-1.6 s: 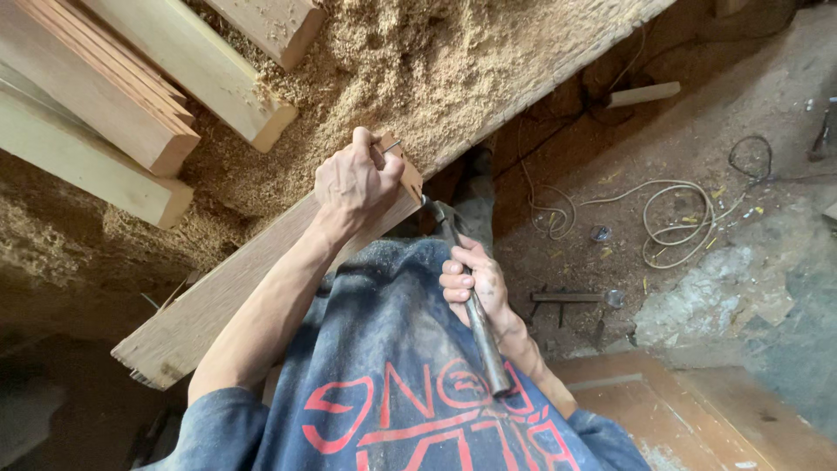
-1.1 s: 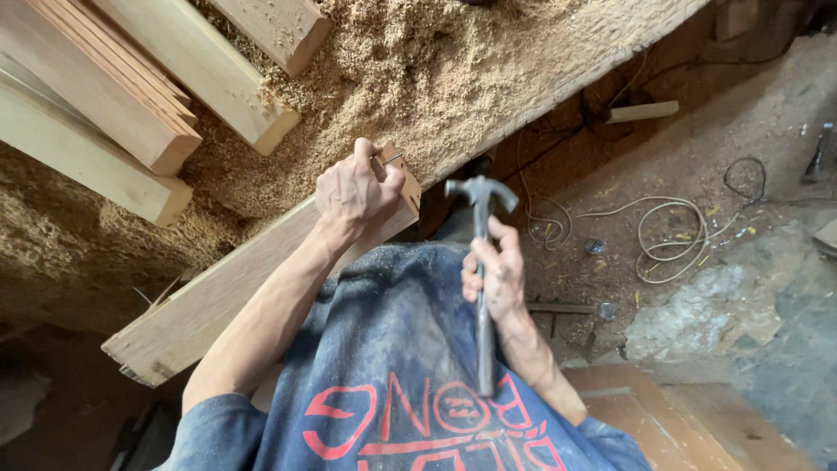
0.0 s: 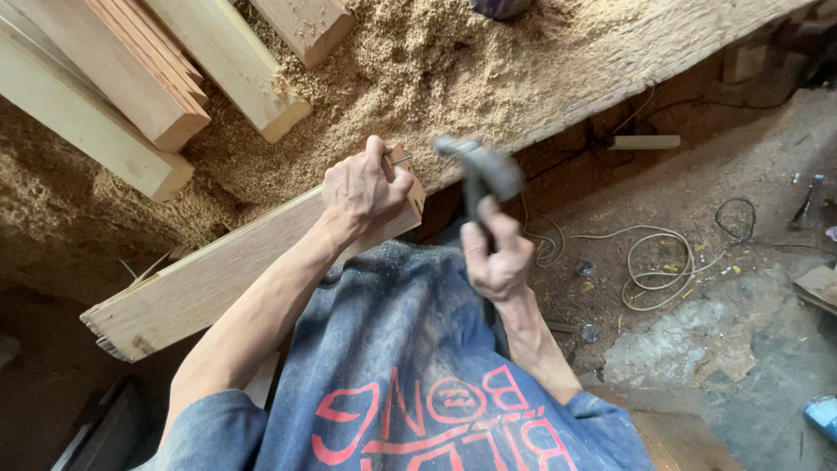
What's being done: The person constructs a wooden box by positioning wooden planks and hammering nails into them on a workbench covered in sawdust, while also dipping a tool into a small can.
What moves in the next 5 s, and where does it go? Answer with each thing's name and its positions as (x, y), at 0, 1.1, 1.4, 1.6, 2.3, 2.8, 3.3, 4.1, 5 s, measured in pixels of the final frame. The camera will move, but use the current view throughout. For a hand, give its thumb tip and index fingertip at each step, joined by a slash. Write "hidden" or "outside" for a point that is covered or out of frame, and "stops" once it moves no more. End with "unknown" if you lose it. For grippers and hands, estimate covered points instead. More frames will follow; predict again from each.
claw hammer: (479, 209) (472, 211) (536, 180) (497, 191) (476, 205) (467, 217) (486, 208) (507, 199) (454, 224)
left hand: (398, 166)/(379, 157) (398, 165)/(378, 151) (394, 163)/(376, 153) (394, 167)/(376, 155) (394, 170)/(378, 162) (401, 168)/(380, 160) (394, 167)/(376, 164) (393, 173)/(360, 156) (398, 185)/(365, 173)
right hand: (470, 223)/(481, 198) (472, 205)/(472, 180) (544, 176)/(545, 168) (490, 190)/(496, 164) (468, 200)/(472, 172) (479, 199)/(482, 174) (480, 203)/(485, 176) (504, 189)/(516, 161) (446, 213)/(445, 192)

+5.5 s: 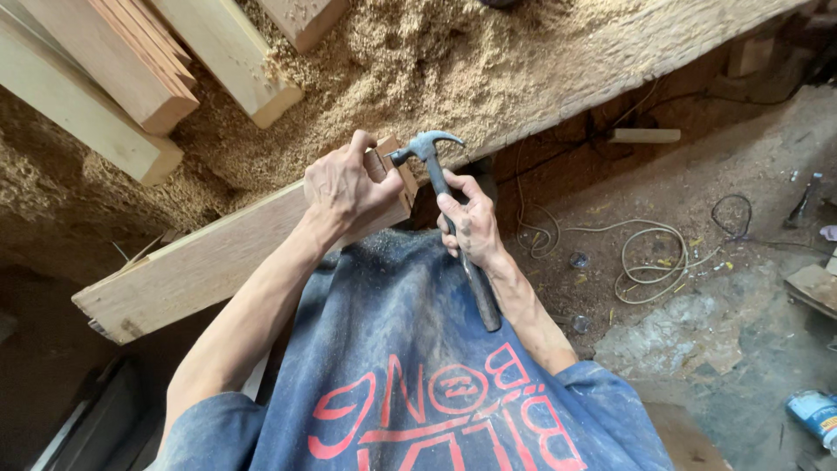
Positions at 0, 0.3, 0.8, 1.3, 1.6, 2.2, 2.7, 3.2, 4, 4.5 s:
claw hammer: (447, 209) (455, 204) (463, 203) (535, 172) (548, 180) (481, 208) (507, 184) (485, 194) (521, 173) (452, 199)
long wooden plank box: (235, 254) (236, 253) (233, 249) (231, 248) (227, 256) (227, 255) (226, 262) (236, 246) (248, 247) (242, 238)
left hand: (388, 170)/(366, 152) (390, 171)/(369, 147) (390, 173)/(370, 147) (392, 170)/(369, 140) (391, 169)/(365, 138) (388, 167)/(357, 135) (384, 162)/(354, 135) (350, 154)/(335, 174) (346, 151)/(334, 174) (348, 136)/(335, 163)
right hand: (441, 196)/(441, 176) (445, 191)/(446, 169) (460, 192)/(463, 167) (504, 178)/(505, 156) (542, 170)/(548, 151) (479, 200)/(488, 175) (515, 163)/(516, 145) (490, 189)/(490, 160) (501, 173)/(502, 156) (444, 191)/(443, 165)

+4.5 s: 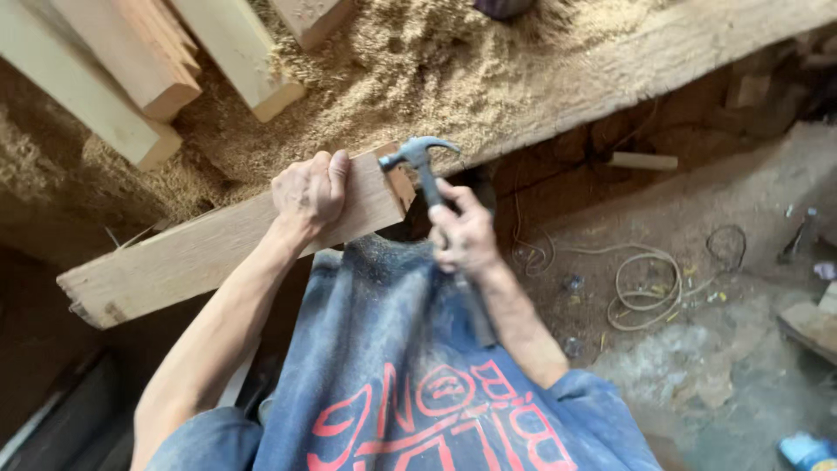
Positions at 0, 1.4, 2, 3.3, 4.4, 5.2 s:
claw hammer: (441, 216) (482, 84) (482, 84) (482, 84) (483, 65) (418, 122)
long wooden plank box: (233, 245) (214, 232) (214, 232) (214, 232) (213, 237) (210, 250)
small dark nail: hidden hidden hidden (425, 172) (324, 164) (322, 168)
left hand: (343, 151)/(329, 176) (374, 260)/(373, 258) (376, 253)/(373, 250) (425, 185)/(418, 174) (322, 162)/(323, 156) (322, 166)/(322, 161)
right hand: (433, 208)/(433, 183) outside outside (434, 173)/(432, 163) (495, 82)/(488, 59) (387, 157)/(361, 112)

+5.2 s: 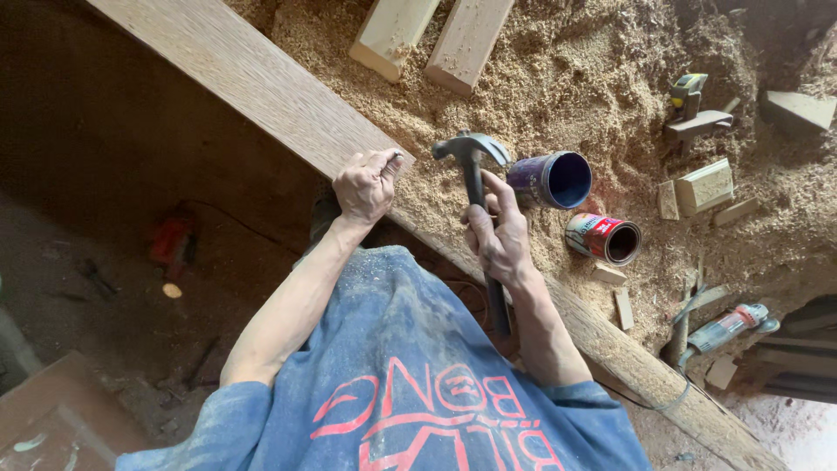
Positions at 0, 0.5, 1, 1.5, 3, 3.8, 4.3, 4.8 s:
claw hammer: (479, 209) (475, 206) (444, 219) stops
long wooden plank box: (242, 81) (255, 102) stops
small dark nail: (394, 156) (424, 172) (568, 175) hidden hidden hidden hidden hidden
thin steel nail: hidden hidden hidden hidden hidden hidden (620, 239) (594, 234)
left hand: (401, 156)/(395, 152) (435, 172)/(430, 172) (568, 183)/(561, 175) (529, 135)/(526, 123) (342, 159)/(332, 158) (341, 157)/(329, 162) (343, 156)/(331, 161) (443, 200)/(435, 198)
right hand: (472, 209)/(483, 172) (478, 221)/(487, 202) (560, 240)/(558, 235) (605, 251)/(602, 254) (587, 251)/(580, 251) (591, 243)/(584, 239) (631, 234)/(620, 235) (594, 237)/(594, 229)

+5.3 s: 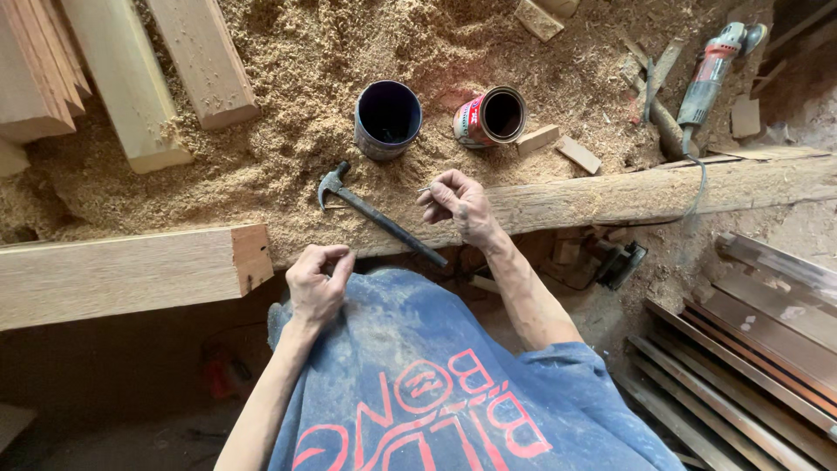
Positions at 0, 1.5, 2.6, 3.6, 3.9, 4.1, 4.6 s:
red labelled tin can: (490, 118) (490, 118) (490, 118) (490, 118) (482, 166) (462, 193) (425, 228)
left hand: (348, 255)/(343, 250) (226, 303)/(200, 299) (346, 253)/(338, 238) (192, 307)/(188, 313) (334, 260)/(332, 256) (435, 248)/(433, 191) (408, 253)/(414, 202)
right hand: (441, 178)/(437, 183) (505, 125)/(509, 124) (465, 160)/(461, 164) (490, 151)/(490, 152) (476, 174)/(474, 173) (461, 205)/(457, 202) (423, 243)/(411, 235)

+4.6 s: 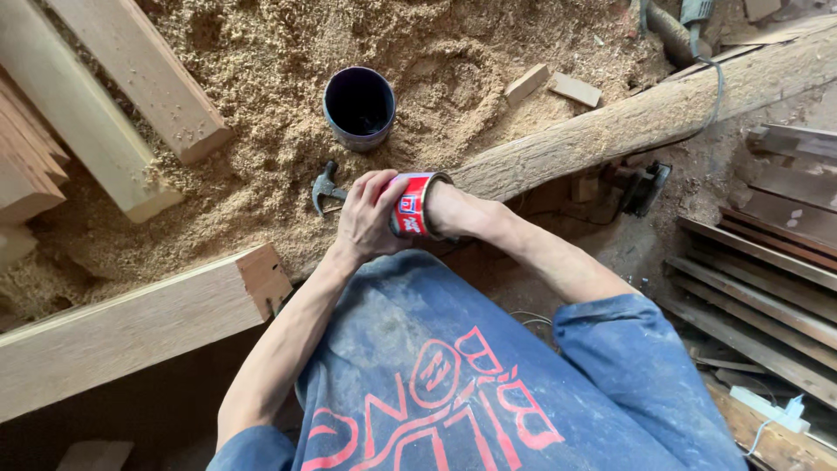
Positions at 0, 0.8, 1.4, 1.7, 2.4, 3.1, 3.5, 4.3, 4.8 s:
claw hammer: (332, 191) (332, 191) (332, 191) (332, 191) (332, 191) (333, 210) (345, 248) (335, 320) (322, 329)
red labelled tin can: (416, 205) (391, 212) (404, 200) (419, 181) (430, 108) (430, 108) hidden hidden hidden
long wooden plank box: (137, 334) (137, 334) (137, 334) (137, 334) (137, 334) (137, 334) (18, 357) (94, 341) (66, 346)
small steel nails: hidden (410, 216) (408, 205) hidden hidden (222, 277) (238, 279) (264, 282) (262, 284)
left hand: (411, 231)/(401, 178) (403, 235)/(358, 187) (410, 231)/(374, 176) (428, 213)/(388, 154) (344, 270)/(329, 249) (221, 285)/(221, 277) (244, 291)/(243, 282) (255, 291)/(258, 282) (248, 293)/(258, 287)
right hand: (426, 216)/(413, 210) (422, 205)/(406, 188) (422, 204)/(415, 195) (436, 185)/(435, 182) (411, 185)/(403, 187) (343, 223)/(345, 203) (332, 243)/(339, 233) (329, 310)/(334, 290) (327, 304)/(328, 285)

